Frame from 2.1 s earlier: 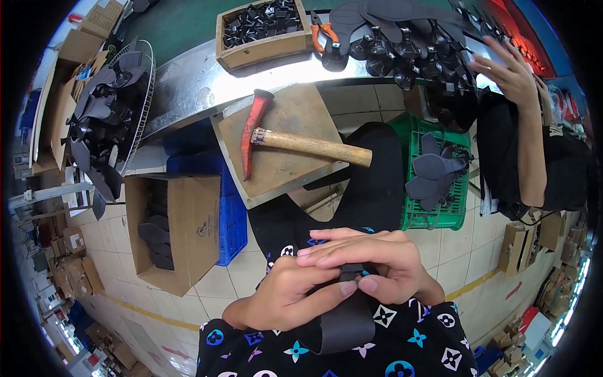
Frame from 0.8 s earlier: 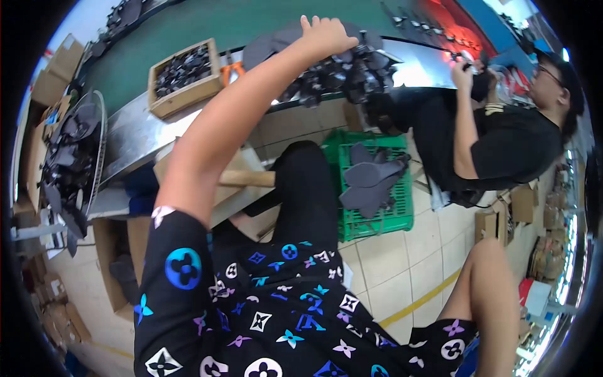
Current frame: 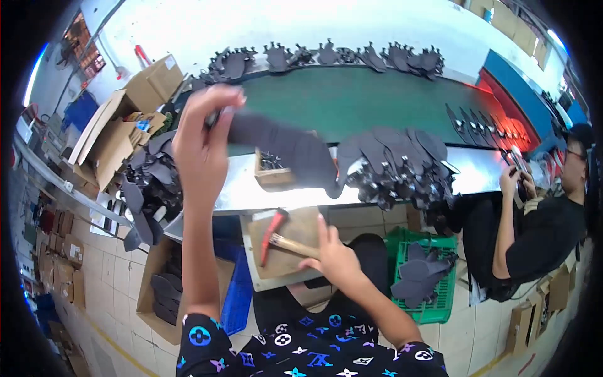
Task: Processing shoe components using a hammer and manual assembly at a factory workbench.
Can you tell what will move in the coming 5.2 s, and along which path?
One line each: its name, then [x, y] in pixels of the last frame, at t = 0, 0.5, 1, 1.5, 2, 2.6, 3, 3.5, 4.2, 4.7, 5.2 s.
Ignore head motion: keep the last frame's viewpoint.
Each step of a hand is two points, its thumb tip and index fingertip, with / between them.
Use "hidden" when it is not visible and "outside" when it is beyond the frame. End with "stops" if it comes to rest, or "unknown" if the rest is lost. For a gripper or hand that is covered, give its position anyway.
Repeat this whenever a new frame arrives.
red-headed hammer with wooden handle: [290, 245] [416, 315] [371, 291] [373, 292] [379, 273] [403, 263] [403, 273] [342, 195] [300, 224] [317, 226] [385, 265]
dark gray heeled shoe sole: [278, 146] [286, 257] [289, 234] [286, 236] [286, 236] [286, 236] [286, 236] [288, 241] [307, 275] stops
small black heel tip: hidden hidden hidden hidden hidden [329, 267] [328, 268] [308, 212] [299, 222] [294, 228] [292, 229]
left hand: [222, 113]/[229, 95] [286, 212]/[290, 195] [293, 193]/[288, 187] [278, 152]/[278, 149] [294, 174]/[295, 167] [318, 270]/[316, 260] [317, 278]/[316, 269] [289, 197]/[286, 187] [292, 236]/[290, 223] [293, 235]/[293, 223] [295, 243]/[264, 203]
right hand: [301, 264]/[319, 224] [387, 303]/[391, 314] [370, 287]/[372, 300] [365, 286]/[363, 293] [363, 260]/[357, 260] [338, 274]/[338, 251] [332, 281]/[331, 261] [316, 222]/[315, 212] [300, 232]/[293, 221] [307, 256]/[309, 232] [325, 271]/[314, 241]

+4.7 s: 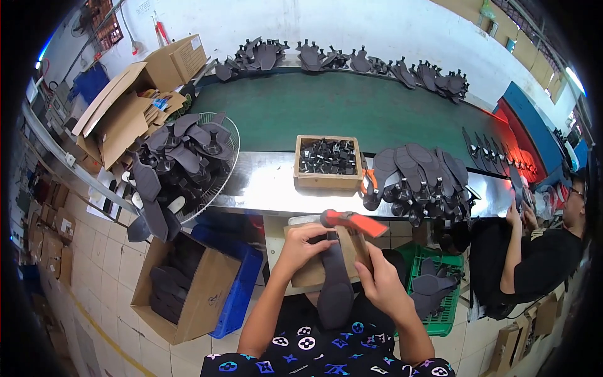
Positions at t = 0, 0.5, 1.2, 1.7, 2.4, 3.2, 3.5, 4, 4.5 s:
red-headed hammer with wooden handle: [358, 236] [431, 278] [393, 242] [340, 262] stops
dark gray heeled shoe sole: [335, 281] [334, 280] [339, 287] [345, 351] [356, 371] outside [364, 353] [327, 308] [128, 169]
small black heel tip: [332, 236] [329, 236] [335, 249] [353, 307] [370, 326] [370, 335] hidden hidden hidden
left hand: [330, 242]/[331, 230] [330, 250]/[303, 206] [330, 262]/[335, 249] [352, 323]/[360, 329] [366, 340]/[371, 349] [368, 350]/[378, 357] [365, 329]/[372, 324] [315, 298]/[321, 287] [125, 146]/[128, 151]
right hand: [354, 266]/[359, 242] [379, 282]/[380, 253] [386, 259]/[389, 235] [365, 300]/[337, 302] [386, 317]/[355, 333] [378, 342]/[359, 333] [361, 320]/[354, 314] [392, 279]/[391, 270] [437, 245]/[436, 239]

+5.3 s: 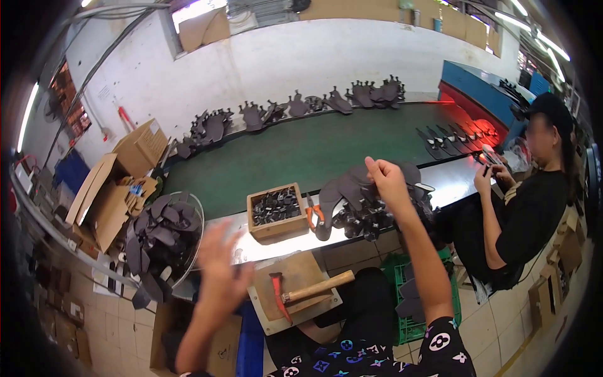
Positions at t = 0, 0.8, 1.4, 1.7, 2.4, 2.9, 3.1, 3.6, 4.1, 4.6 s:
red-headed hammer with wooden handle: [303, 293] [373, 300] [385, 305] [382, 296] [372, 270] [354, 278] [356, 278] [310, 251] [284, 275] [287, 257]
dark gray heeled shoe sole: [369, 179] [283, 300] [287, 292] [287, 292] [287, 292] [287, 292] [287, 292] [304, 309] [311, 312] [320, 312]
small black heel tip: hidden hidden hidden hidden [329, 292] [313, 300] [314, 295] [293, 269] hidden hidden
left hand: [251, 262]/[241, 235] [280, 273]/[276, 264] [272, 214]/[271, 213] [271, 211]/[269, 211] [319, 302]/[316, 296] [306, 310]/[299, 306] [310, 310]/[300, 300] [293, 275]/[290, 266] [289, 282]/[284, 270] [310, 256]/[308, 246]
right hand: [364, 165]/[369, 181] [379, 315]/[386, 316] [369, 307]/[367, 312] [366, 303]/[362, 303] [329, 300]/[327, 281] [314, 311]/[315, 292] [315, 302]/[314, 288] [297, 273]/[298, 268] [299, 278]/[288, 268] [301, 268]/[302, 260]

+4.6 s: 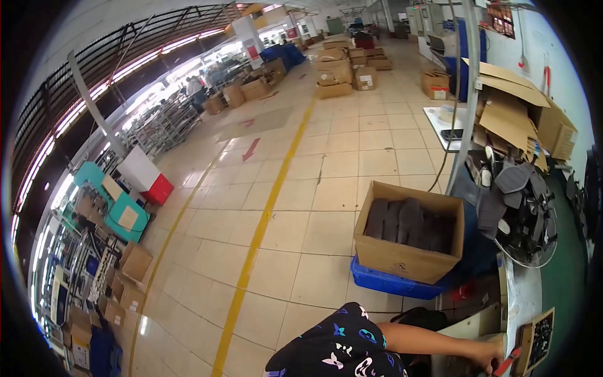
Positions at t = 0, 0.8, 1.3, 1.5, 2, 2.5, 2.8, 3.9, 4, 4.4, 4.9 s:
red-headed hammer with wooden handle: [507, 363] outside outside hidden outside outside stops
small black heel tip: hidden hidden hidden [488, 364] outside outside outside outside outside outside hidden
left hand: [492, 374]/[500, 369] outside [465, 373]/[506, 343] [467, 374]/[506, 345] outside outside outside outside outside outside outside
right hand: outside/[499, 376] outside outside unknown

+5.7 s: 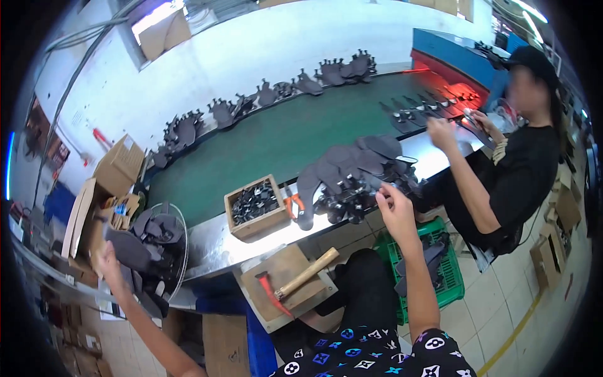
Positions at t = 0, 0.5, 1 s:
dark gray heeled shoe sole: hidden [324, 161] [252, 309]
left hand: [112, 244]/[112, 241] [206, 256]/[182, 233] [230, 280]/[217, 265]
right hand: [373, 199]/[379, 188] [308, 142]/[312, 149] [326, 292]/[321, 265]

